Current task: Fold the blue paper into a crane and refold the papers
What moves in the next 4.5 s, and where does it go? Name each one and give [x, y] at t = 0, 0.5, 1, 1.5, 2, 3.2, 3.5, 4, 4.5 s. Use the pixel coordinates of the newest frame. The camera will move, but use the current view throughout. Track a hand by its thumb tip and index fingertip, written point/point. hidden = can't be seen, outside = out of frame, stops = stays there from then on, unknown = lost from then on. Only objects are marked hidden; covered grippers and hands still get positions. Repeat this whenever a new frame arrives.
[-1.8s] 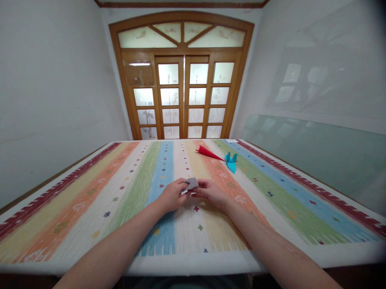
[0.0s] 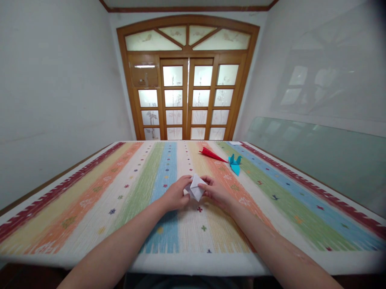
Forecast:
left hand: [188, 196]/[197, 184] [193, 193]/[194, 187] [196, 195]/[193, 200] [194, 189]/[193, 193] [193, 186]/[191, 193] [189, 185]/[193, 184] [190, 183]/[192, 182] [191, 188]/[195, 180] [192, 189]/[195, 181]
right hand: [200, 186]/[199, 181] [197, 189]/[197, 184] [199, 185]/[198, 181] [197, 189]/[193, 184] [197, 186]/[195, 190] [200, 187]/[198, 188] [200, 187]/[199, 187] [199, 185]/[197, 183] [200, 181]/[197, 181]

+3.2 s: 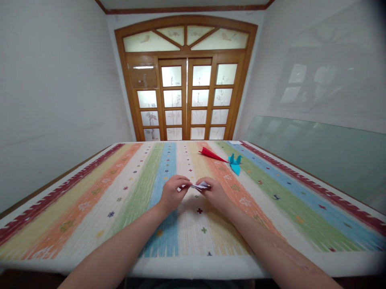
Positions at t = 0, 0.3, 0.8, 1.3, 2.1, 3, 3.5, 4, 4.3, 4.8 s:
white folded origami paper: [198, 186] [197, 185] [197, 185] [196, 185] [191, 186] [193, 196] [198, 195] [196, 196] [199, 197] [196, 188]
left hand: [188, 186]/[192, 185] [189, 184]/[191, 183] [190, 190]/[194, 181] [191, 190]/[194, 182] [187, 182]/[188, 176] [189, 186]/[192, 186] [194, 196]/[199, 188] [192, 194]/[196, 188] [195, 198]/[197, 188] [191, 188]/[192, 189]
right hand: [199, 188]/[197, 189] [199, 187]/[199, 188] [198, 186]/[196, 184] [199, 182]/[196, 182] [199, 186]/[199, 184] [194, 187]/[196, 190] [199, 184]/[197, 177] [198, 184]/[194, 181] [198, 186]/[196, 183] [199, 182]/[194, 188]

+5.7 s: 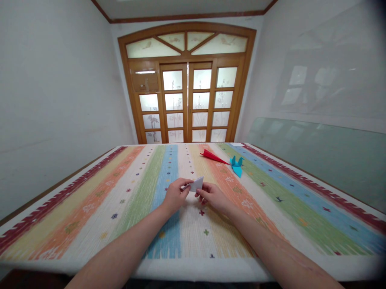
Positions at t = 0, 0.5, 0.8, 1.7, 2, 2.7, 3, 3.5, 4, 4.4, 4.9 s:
white folded origami paper: [196, 185] [192, 186] [188, 189] [187, 189] [187, 187] [190, 187] [194, 190] [196, 190] [193, 189] [193, 185] [193, 188]
left hand: [189, 188]/[194, 184] [189, 183]/[194, 189] [184, 179]/[191, 189] [188, 183]/[189, 188] [190, 185]/[189, 187] [193, 188]/[190, 177] [193, 187]/[194, 190] [194, 191]/[192, 196] [193, 189]/[190, 194] [192, 191]/[192, 193] [189, 191]/[194, 189]
right hand: [197, 191]/[195, 192] [198, 191]/[192, 187] [196, 194]/[189, 188] [194, 194]/[189, 185] [194, 191]/[192, 183] [194, 193]/[193, 196] [196, 196]/[194, 198] [194, 196]/[194, 201] [197, 189]/[200, 195] [199, 188]/[198, 192] [199, 187]/[194, 186]

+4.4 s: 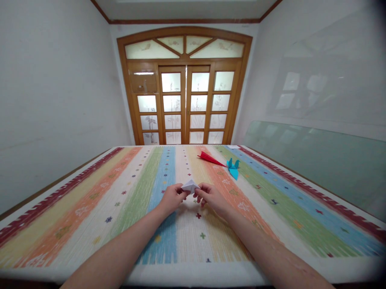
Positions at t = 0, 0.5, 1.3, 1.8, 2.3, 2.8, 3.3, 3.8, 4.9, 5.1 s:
white folded origami paper: [190, 186] [189, 189] [190, 190] [195, 192] [192, 188] [191, 195] [190, 194] [190, 198] [189, 194] [189, 192]
left hand: [189, 192]/[189, 194] [186, 192]/[191, 190] [187, 185]/[190, 191] [193, 196]/[196, 187] [188, 187]/[185, 197] [193, 197]/[193, 194] [192, 196]/[193, 196] [192, 193]/[189, 194] [184, 189]/[187, 188] [182, 187]/[184, 187]

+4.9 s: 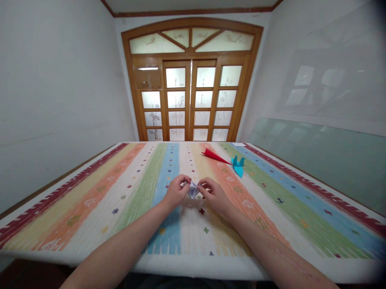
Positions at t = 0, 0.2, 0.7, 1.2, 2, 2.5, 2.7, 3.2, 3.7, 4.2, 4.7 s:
white folded origami paper: [194, 191] [193, 189] [193, 191] [193, 190] [195, 188] [198, 190] [199, 189] [202, 189] [196, 185] [195, 184] [194, 182]
left hand: [189, 185]/[191, 185] [187, 184]/[189, 183] [189, 184]/[186, 186] [187, 188]/[191, 181] [190, 183]/[194, 179] [188, 191]/[196, 188] [193, 188]/[200, 186] [197, 193]/[204, 189] [193, 185]/[193, 178] [192, 185]/[188, 176] [185, 177]/[185, 178]
right hand: [199, 188]/[198, 188] [200, 186]/[200, 187] [199, 187]/[198, 189] [199, 193]/[195, 186] [198, 194]/[195, 181] [203, 188]/[199, 183] [203, 188]/[199, 184] [204, 187]/[204, 185] [204, 183]/[201, 180] stops

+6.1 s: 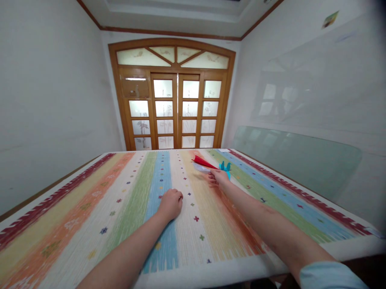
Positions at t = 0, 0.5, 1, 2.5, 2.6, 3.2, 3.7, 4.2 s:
left hand: [181, 199]/[183, 200] [182, 200]/[183, 195] [185, 202]/[183, 192] [157, 184]/[162, 183] [157, 184]/[162, 183] [161, 185]/[165, 186] [163, 175]/[161, 185] [162, 179]/[161, 186]

